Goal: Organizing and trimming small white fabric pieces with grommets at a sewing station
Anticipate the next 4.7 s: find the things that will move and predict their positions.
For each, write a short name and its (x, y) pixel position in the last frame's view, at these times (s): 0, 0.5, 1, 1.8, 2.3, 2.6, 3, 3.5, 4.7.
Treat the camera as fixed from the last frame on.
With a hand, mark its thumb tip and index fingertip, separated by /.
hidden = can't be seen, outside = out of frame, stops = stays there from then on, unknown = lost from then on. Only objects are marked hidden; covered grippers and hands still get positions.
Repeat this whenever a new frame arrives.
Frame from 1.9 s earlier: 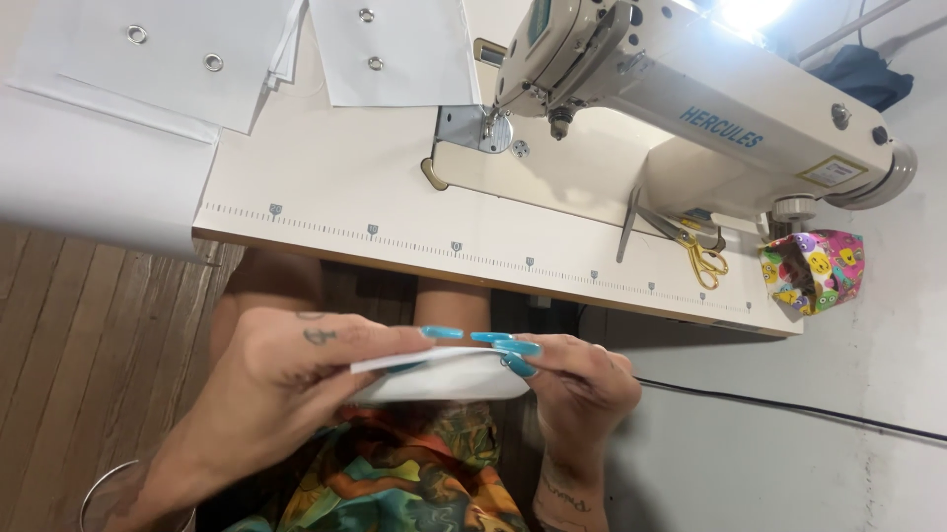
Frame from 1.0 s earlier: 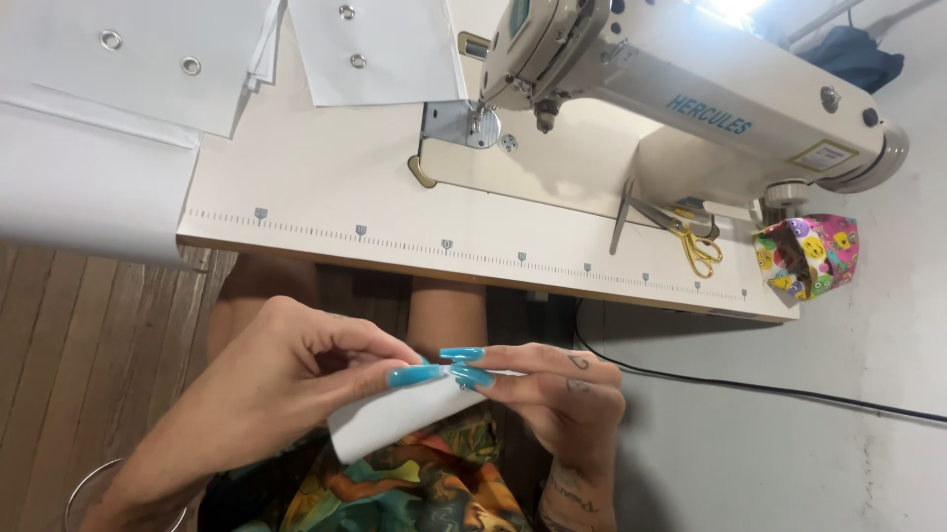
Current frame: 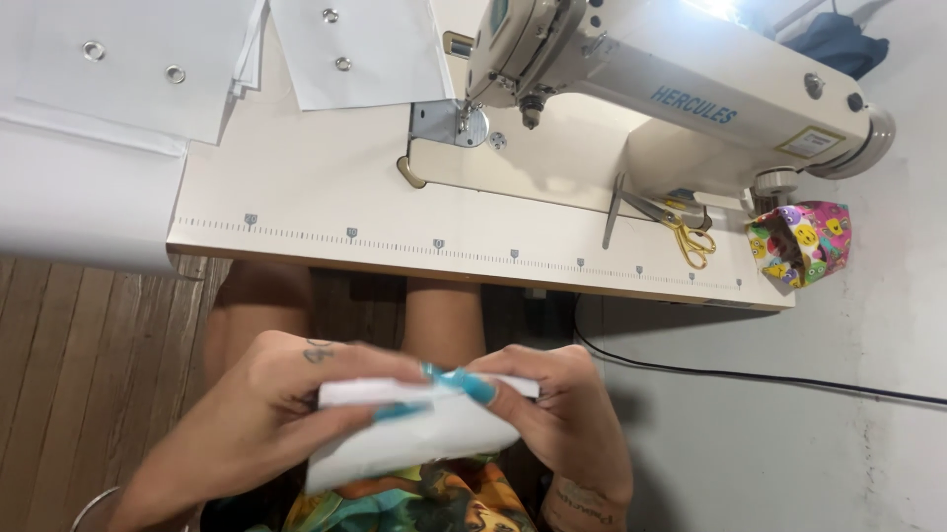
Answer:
left hand: (395, 426)/(421, 381) (400, 389)/(421, 378) (394, 398)/(418, 367) (377, 385)/(383, 405) (391, 395)/(392, 408) (391, 382)/(405, 395) (378, 392)/(402, 390) (368, 369)/(381, 377) (366, 362)/(375, 374)
right hand: (466, 384)/(458, 385) (459, 382)/(459, 388) (471, 364)/(467, 376) (467, 363)/(471, 388) (463, 395)/(455, 392) (455, 388)/(457, 394) (454, 398)/(453, 402) (472, 392)/(472, 389) (511, 369)/(507, 398)

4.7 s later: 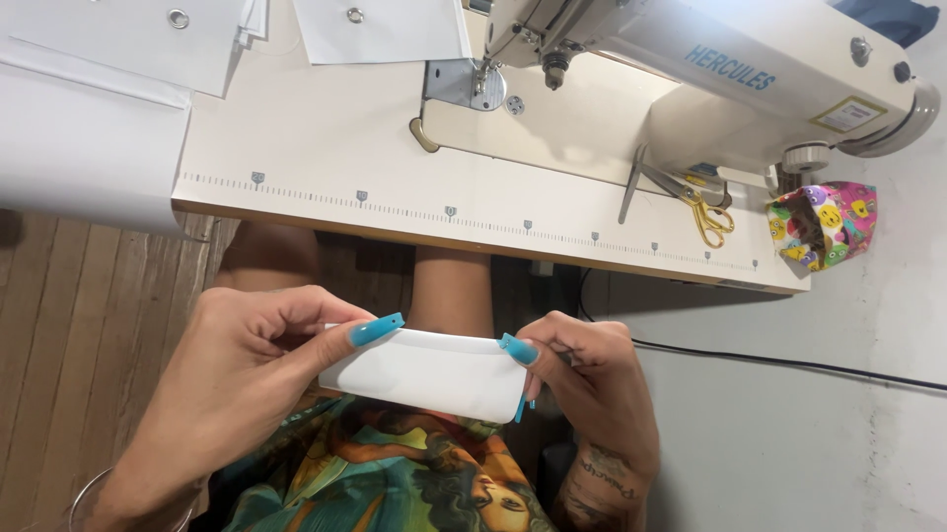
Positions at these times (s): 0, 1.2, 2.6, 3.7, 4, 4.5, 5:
left hand: (376, 327)/(384, 340) (369, 324)/(372, 324) (338, 168)/(326, 178) (450, 187)/(492, 156) (448, 185)/(494, 166) (457, 185)/(489, 155) (437, 147)/(455, 150)
right hand: (523, 341)/(518, 370) (527, 379)/(523, 387) (550, 329)/(548, 334) (459, 252)/(488, 202) (438, 264)/(465, 207) (437, 281)/(461, 223) (451, 260)/(464, 207)

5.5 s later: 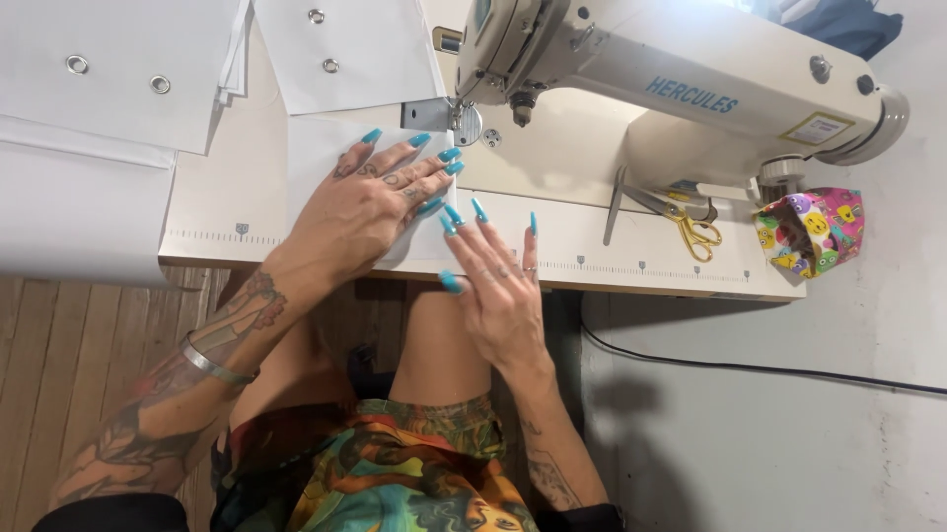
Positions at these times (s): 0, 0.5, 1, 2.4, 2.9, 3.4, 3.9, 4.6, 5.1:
left hand: (427, 204)/(452, 170) (430, 206)/(453, 181) (425, 194)/(448, 168) (435, 189)/(457, 161) (434, 188)/(460, 160) (432, 189)/(459, 161) (438, 195)/(459, 169) (445, 189)/(463, 163) (444, 183)/(463, 155)
right hand: (447, 278)/(450, 226) (475, 204)/(460, 168) (472, 187)/(456, 150) (445, 284)/(447, 232) (445, 288)/(449, 230) (441, 290)/(447, 230) (443, 287)/(449, 233) (446, 293)/(454, 227) (438, 289)/(451, 218)

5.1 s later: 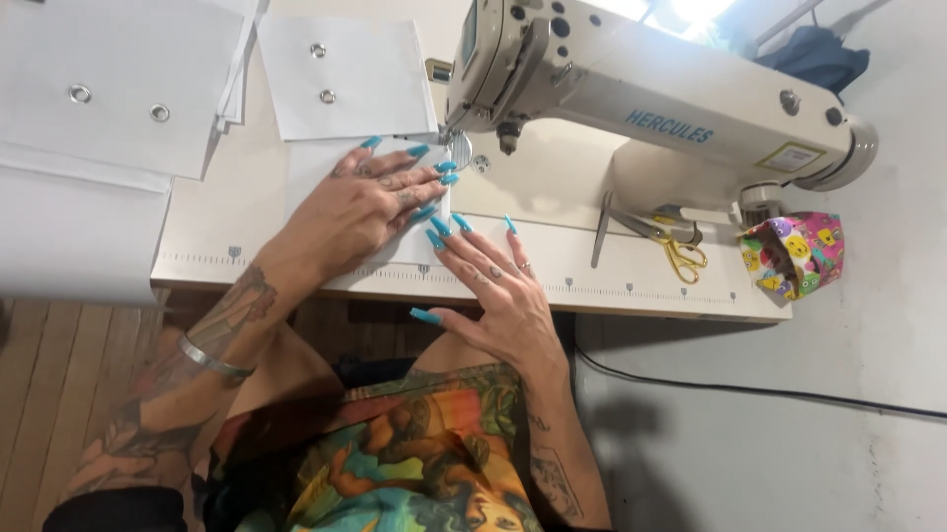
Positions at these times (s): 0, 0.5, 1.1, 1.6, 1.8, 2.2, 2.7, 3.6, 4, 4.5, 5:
left hand: (428, 214)/(447, 186) (425, 210)/(449, 183) (420, 211)/(444, 186) (411, 216)/(436, 189) (408, 228)/(430, 195) (397, 235)/(437, 219) (399, 227)/(441, 216) (390, 241)/(434, 228) (382, 247)/(426, 235) (386, 243)/(432, 228) (388, 238)/(435, 223)
right hand: (422, 317)/(434, 248) (424, 316)/(436, 247) (420, 320)/(431, 252) (409, 342)/(420, 269) (408, 347)/(418, 277) (426, 317)/(445, 259) (420, 311)/(428, 257) (409, 325)/(419, 274) (404, 333)/(412, 286) (405, 328)/(416, 280) (414, 323)/(423, 273)

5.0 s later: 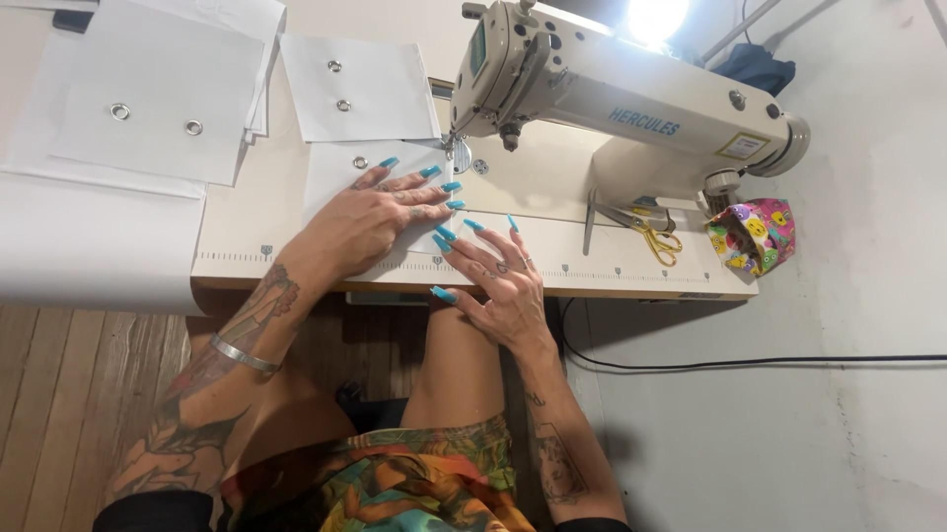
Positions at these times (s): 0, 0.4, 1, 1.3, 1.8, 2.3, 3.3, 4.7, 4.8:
left hand: (411, 222)/(451, 209) (410, 219)/(450, 206) (410, 216)/(453, 204) (411, 214)/(453, 201) (412, 213)/(453, 200) (413, 203)/(454, 192) (394, 200)/(421, 175) (383, 142)/(424, 152) (378, 139)/(423, 152)
right hand: (440, 295)/(444, 251) (438, 294)/(443, 248) (436, 292)/(442, 246) (438, 291)/(444, 242) (441, 287)/(446, 240) (445, 281)/(450, 233) (450, 273)/(451, 227) (451, 231)/(446, 189) (451, 230)/(446, 188)

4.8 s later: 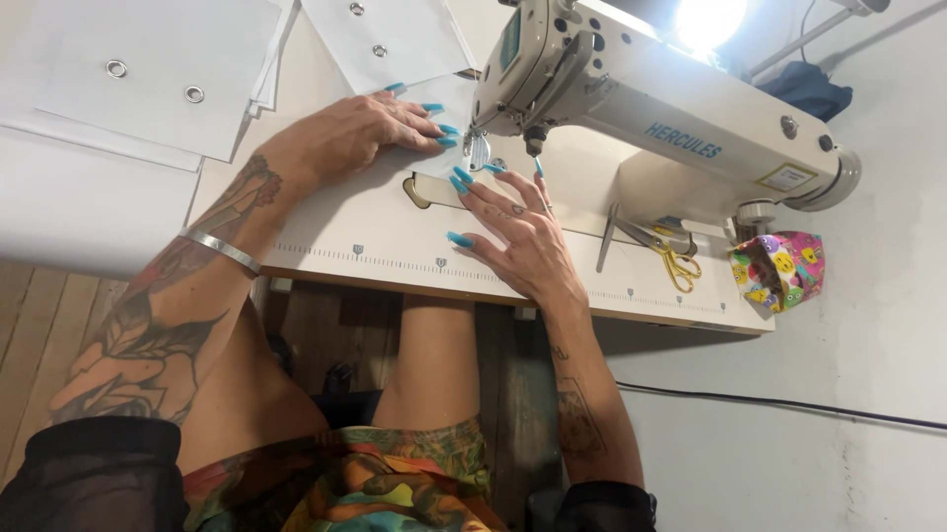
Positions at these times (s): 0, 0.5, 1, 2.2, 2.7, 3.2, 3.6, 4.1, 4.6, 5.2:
left hand: (395, 129)/(442, 147) (395, 129)/(441, 148) (387, 129)/(438, 144) (380, 124)/(438, 141) (397, 118)/(438, 134) (403, 119)/(440, 132) (403, 116)/(440, 128) (391, 86)/(434, 112) (394, 92)/(436, 112) (352, 100)/(396, 84)
right hand: (462, 236)/(462, 191) (464, 232)/(462, 188) (465, 229)/(460, 188) (467, 230)/(461, 190) (468, 238)/(482, 198) (452, 206)/(468, 173) (463, 201)/(468, 174) (478, 244)/(492, 217) (585, 251)/(616, 223) (607, 273)/(648, 248)

